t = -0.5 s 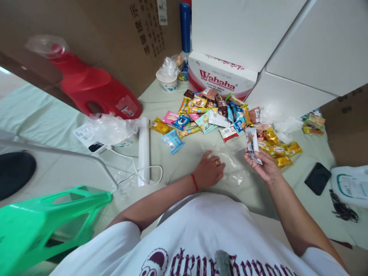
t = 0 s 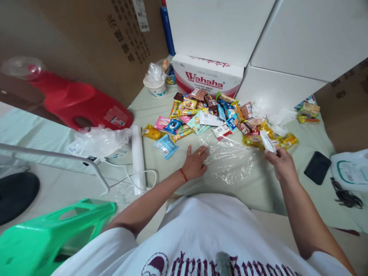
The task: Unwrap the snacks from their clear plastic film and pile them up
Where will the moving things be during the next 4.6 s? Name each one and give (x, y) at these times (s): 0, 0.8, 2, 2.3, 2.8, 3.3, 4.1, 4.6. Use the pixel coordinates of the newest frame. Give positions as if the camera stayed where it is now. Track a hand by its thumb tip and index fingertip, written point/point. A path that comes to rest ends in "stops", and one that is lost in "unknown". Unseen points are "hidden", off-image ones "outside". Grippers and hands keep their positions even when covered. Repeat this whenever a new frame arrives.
clear plastic film: (229, 161) (219, 170) stops
white snack packet: (267, 143) (213, 162) (218, 156) (221, 158) (220, 157) (220, 157) hidden hidden
white snack packet: (210, 120) (210, 120) (210, 120) (210, 120) (210, 120) (207, 117) (215, 158) (216, 156)
left hand: (203, 166)/(210, 157) (193, 177)/(194, 174) (211, 158)/(212, 150) (206, 161)/(207, 149) (202, 160)/(204, 148) (202, 159)/(201, 147) stops
right hand: (266, 151)/(271, 148) (221, 173)/(218, 162) (223, 163)/(219, 154) (226, 163)/(221, 155) (217, 136)/(214, 129) (210, 126)/(212, 115) (221, 164)/(220, 154) (219, 164)/(219, 153)

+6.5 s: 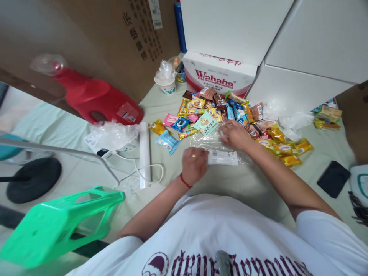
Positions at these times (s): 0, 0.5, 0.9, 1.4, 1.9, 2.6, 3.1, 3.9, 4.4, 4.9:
clear plastic film: (217, 149) (216, 154) (217, 158) (221, 158) (227, 156) (226, 156) (335, 147) (326, 126) stops
white snack packet: (223, 158) (224, 157) (220, 159) (220, 158) (227, 157) (226, 156) (335, 147) (326, 126) stops
clear plastic film: hidden hidden hidden hidden hidden hidden hidden (290, 121) (258, 129) (231, 160)
left hand: (203, 157)/(208, 151) (215, 165)/(221, 158) (190, 154)/(198, 153) (209, 159)/(205, 162) (219, 156)/(211, 147) (227, 176)/(230, 170) (193, 166)/(195, 164) (193, 172)/(195, 171) (202, 163)/(201, 166) (219, 160)/(215, 161)
right hand: (223, 137)/(222, 131) (225, 150)/(222, 150) (229, 167)/(215, 162) (224, 171)/(217, 163) (237, 157)/(242, 151) (231, 159)/(225, 153) (337, 148)/(334, 144) (303, 103)/(300, 105) (261, 129)/(266, 132) (244, 157)/(245, 158)

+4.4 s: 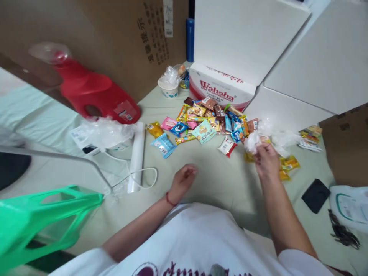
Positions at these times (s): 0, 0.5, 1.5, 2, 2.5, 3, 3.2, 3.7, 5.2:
clear plastic film: (254, 143) (225, 170) (211, 173) (218, 170) (228, 170) (225, 169) (220, 166) (214, 169) (218, 165)
left hand: (196, 171)/(196, 174) (214, 169)/(210, 169) (203, 167)/(200, 166) (203, 161)/(205, 162) (205, 166)/(199, 164) (218, 171)/(214, 173) (207, 166)/(206, 170) (209, 170)/(205, 155) (223, 156)/(217, 142)
right hand: (257, 143)/(261, 147) (238, 169)/(239, 169) (227, 167)/(228, 168) (231, 173)/(231, 173) (247, 174)/(247, 175) (241, 175)/(241, 176) (239, 178)/(240, 171) (215, 165)/(217, 166) (234, 178)/(235, 180)

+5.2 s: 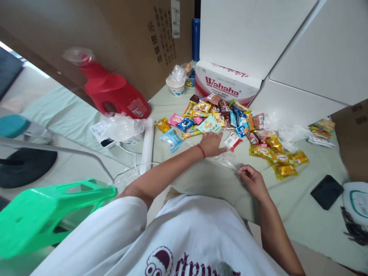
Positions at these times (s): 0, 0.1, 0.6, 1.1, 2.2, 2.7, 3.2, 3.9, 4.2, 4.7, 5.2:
clear plastic film: (223, 159) (223, 162) (226, 164) hidden (224, 170) (227, 171) (221, 172) stops
red and white snack packet: (233, 141) (233, 141) (233, 141) (233, 141) (233, 141) (233, 141) (230, 139) (214, 166) (222, 165) stops
left hand: (228, 150)/(221, 137) (226, 154)/(220, 152) (204, 142)/(200, 149) unknown
right hand: (238, 171)/(239, 174) (241, 175)/(242, 177) (252, 171)/(253, 173) (240, 181)/(238, 175) (197, 185)/(194, 173) (193, 185)/(192, 172) (234, 147)/(223, 141) (211, 174)/(214, 155) (222, 174)/(222, 156) (218, 168)/(219, 157) (193, 133)/(191, 129)

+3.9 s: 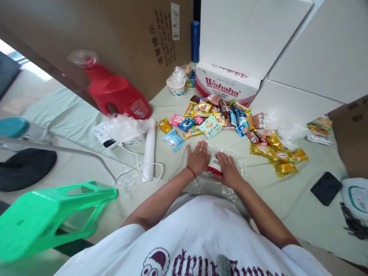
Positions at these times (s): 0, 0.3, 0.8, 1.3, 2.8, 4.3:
clear plastic film: (219, 170) (219, 170) (219, 170) (219, 170) (219, 170) (221, 159)
red and white snack packet: (216, 165) (223, 164) stops
long yellow snack bar: (193, 133) (193, 133) (193, 133) (187, 130) (225, 171) (225, 171)
left hand: (208, 152)/(208, 143) (211, 154)/(210, 143) (210, 153)/(210, 143) (209, 153)/(210, 146) (188, 178)/(201, 171) (199, 157)/(203, 154)
right hand: (213, 172)/(215, 154) (223, 172)/(224, 154) (220, 166)/(220, 156) (194, 133)/(192, 128) (230, 193)/(228, 180) (237, 166)/(239, 171)

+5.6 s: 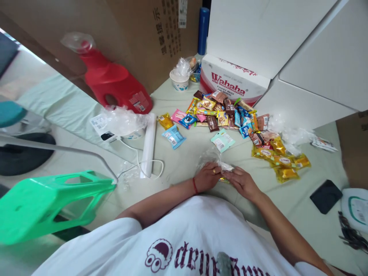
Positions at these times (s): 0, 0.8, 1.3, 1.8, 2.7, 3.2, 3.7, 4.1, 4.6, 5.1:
clear plastic film: (214, 161) (214, 170) (217, 169) (213, 166) (215, 168) (214, 168) (220, 163) (218, 161) (213, 161) (216, 161)
red and white snack packet: (224, 167) (220, 170) (219, 168) (218, 168) (215, 164) (215, 166) (221, 167) (220, 166) (226, 168) (225, 166)
long yellow snack bar: (223, 179) (221, 178) (218, 180) (220, 181) (214, 170) (213, 169) (220, 170) (220, 168) (227, 167) (227, 167)
left hand: (219, 175)/(223, 176) (199, 168)/(201, 173) (213, 175)/(212, 163) (211, 187)/(213, 189) (209, 191)/(208, 191) (211, 191)/(211, 189) (214, 164)/(215, 166) (207, 155)/(206, 158) (223, 174)/(229, 168) (220, 171)/(225, 166)
right hand: (229, 178)/(220, 174) (229, 174)/(220, 171) (228, 173)/(222, 172) (228, 172)/(223, 170) (224, 168)/(223, 163) (221, 172)/(219, 163) (228, 174)/(225, 168) (226, 160)/(232, 167) (228, 161)/(232, 167) (218, 147)/(217, 148)

